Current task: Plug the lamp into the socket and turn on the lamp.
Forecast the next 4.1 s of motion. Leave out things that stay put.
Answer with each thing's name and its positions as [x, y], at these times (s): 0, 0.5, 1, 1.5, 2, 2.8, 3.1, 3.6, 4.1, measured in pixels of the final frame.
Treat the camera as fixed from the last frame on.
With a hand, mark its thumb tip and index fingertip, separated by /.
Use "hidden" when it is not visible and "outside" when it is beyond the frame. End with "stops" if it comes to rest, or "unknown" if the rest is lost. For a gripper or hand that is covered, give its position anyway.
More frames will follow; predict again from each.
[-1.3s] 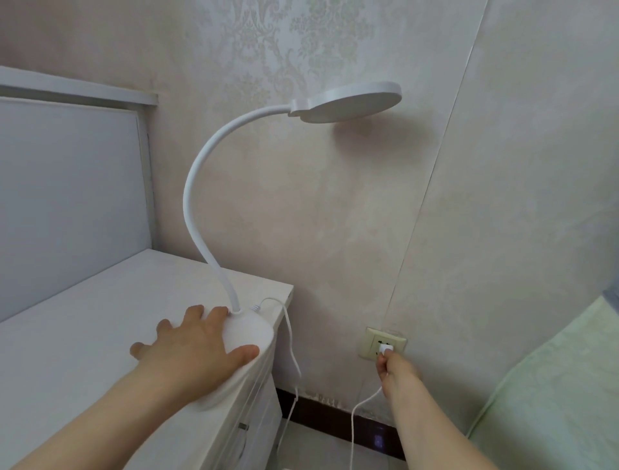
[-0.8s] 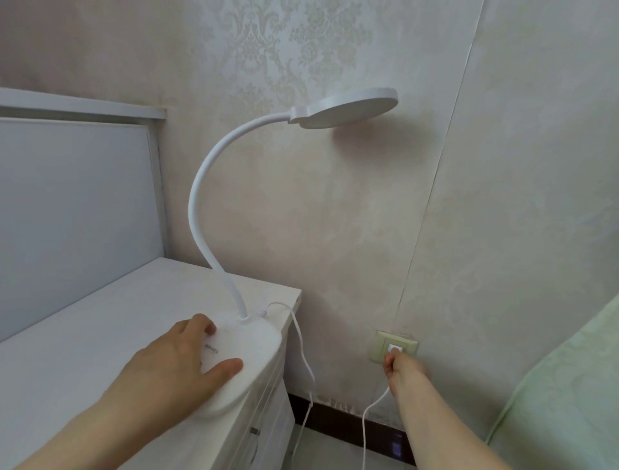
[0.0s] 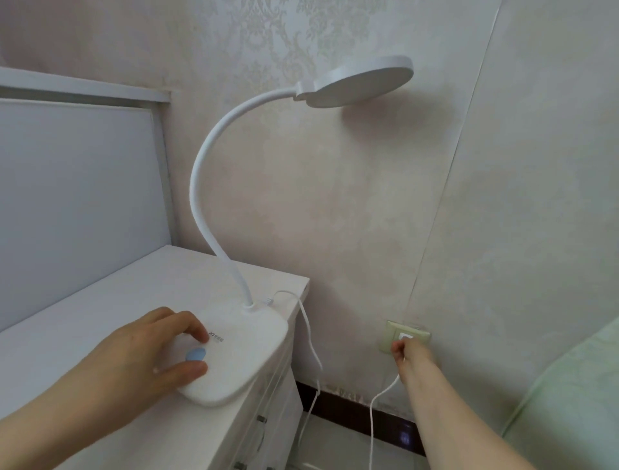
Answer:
left hand: [204, 371]/[208, 342] [200, 370]/[204, 353] [195, 377]/[199, 362] [203, 367]/[196, 359] [196, 366]/[192, 352] [206, 342]/[194, 334] [227, 354]/[217, 329] [193, 338]/[194, 292] [201, 332]/[197, 285]
right hand: [398, 341]/[405, 333] [392, 347]/[401, 348] [224, 346]/[230, 339] [219, 347]/[231, 337] [206, 399]/[232, 395] [222, 345]/[238, 337] [207, 404]/[226, 403] [208, 349]/[223, 343] [227, 336]/[230, 319]

